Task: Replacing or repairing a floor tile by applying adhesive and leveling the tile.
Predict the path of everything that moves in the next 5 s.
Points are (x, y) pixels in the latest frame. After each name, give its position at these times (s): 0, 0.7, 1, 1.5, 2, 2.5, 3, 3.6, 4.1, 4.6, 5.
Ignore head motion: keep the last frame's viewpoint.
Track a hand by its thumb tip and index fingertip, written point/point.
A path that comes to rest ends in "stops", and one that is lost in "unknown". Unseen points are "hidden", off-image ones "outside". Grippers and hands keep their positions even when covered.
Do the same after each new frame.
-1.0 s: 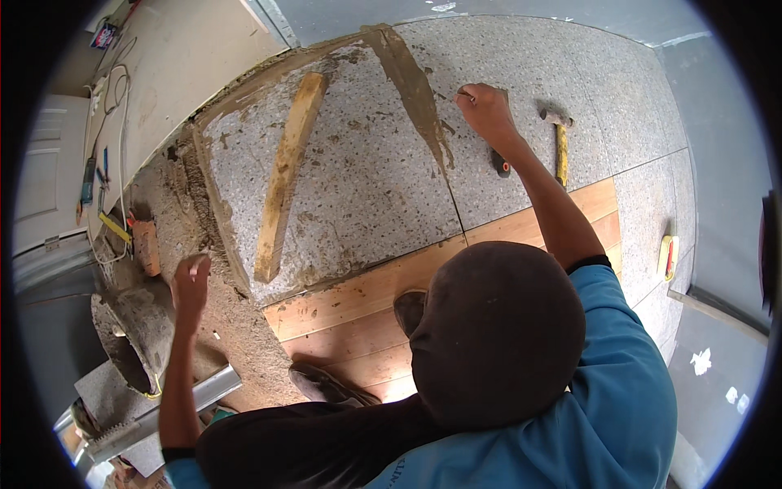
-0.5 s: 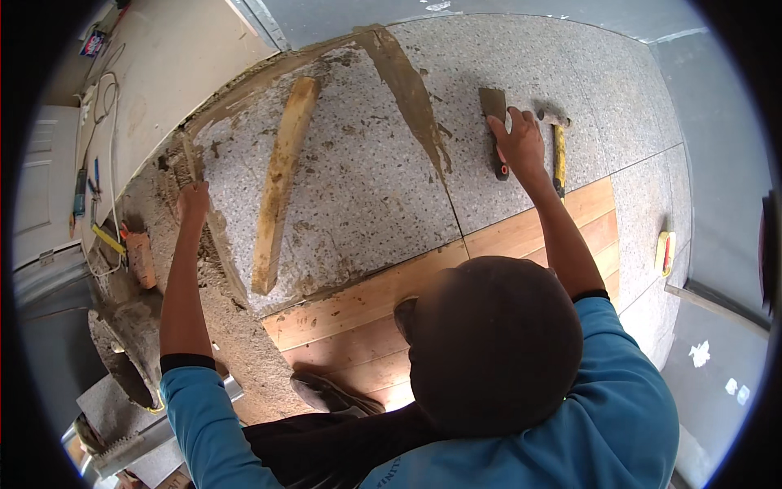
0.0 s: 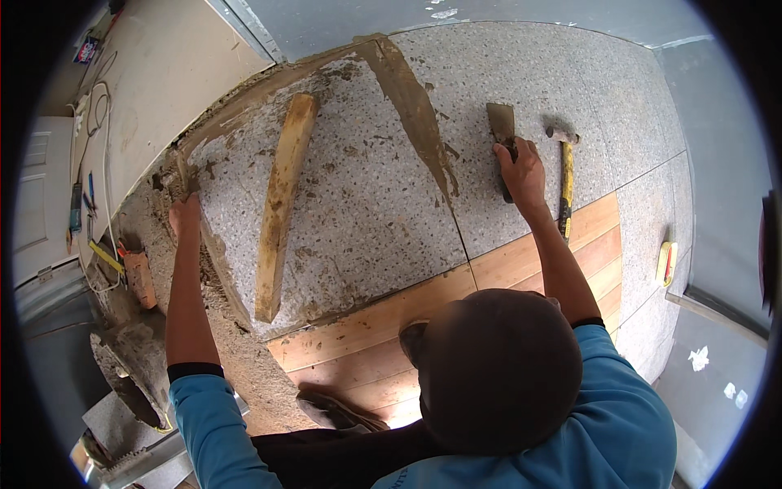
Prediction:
wooden batten: (280, 204) (280, 204) (280, 204) (280, 204) (280, 204) (265, 220) (172, 327) (192, 336) (207, 363) stops
putty knife with black and orange handle: (505, 144) (505, 145) (523, 147) (366, 182) (356, 217) (356, 217) (356, 217) (356, 217) (352, 192) (580, 160) (583, 193)
left hand: (193, 193)/(191, 205) (195, 190)/(193, 199) (189, 193)/(182, 192) (261, 249)/(241, 242) (208, 291)/(201, 286) (220, 340)/(209, 327) (215, 374)/(199, 373) (221, 360)/(214, 364) (189, 367)/(182, 361) (183, 241)/(181, 236) (203, 210)/(204, 219)
right hand: (498, 147)/(512, 146) (498, 148)/(511, 143) (516, 154)/(528, 145) (371, 195)/(375, 168) (315, 187)/(289, 175) (269, 183)/(246, 188) (176, 336)/(173, 338) (237, 282)/(246, 272) (377, 197)/(400, 199) (571, 167)/(585, 174) (580, 197)/(584, 212)

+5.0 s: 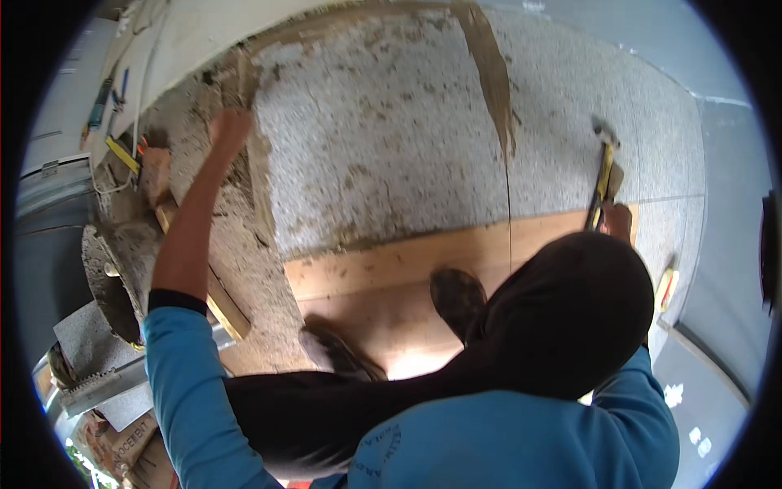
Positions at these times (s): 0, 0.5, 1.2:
putty knife with black and orange handle: (611, 196) (614, 182) (615, 179)
left hand: (246, 118)/(243, 128) (242, 116)/(234, 124) (235, 120)/(229, 120)
right hand: (606, 200)/(606, 216) (599, 177)/(609, 180) (583, 168)/(591, 177)

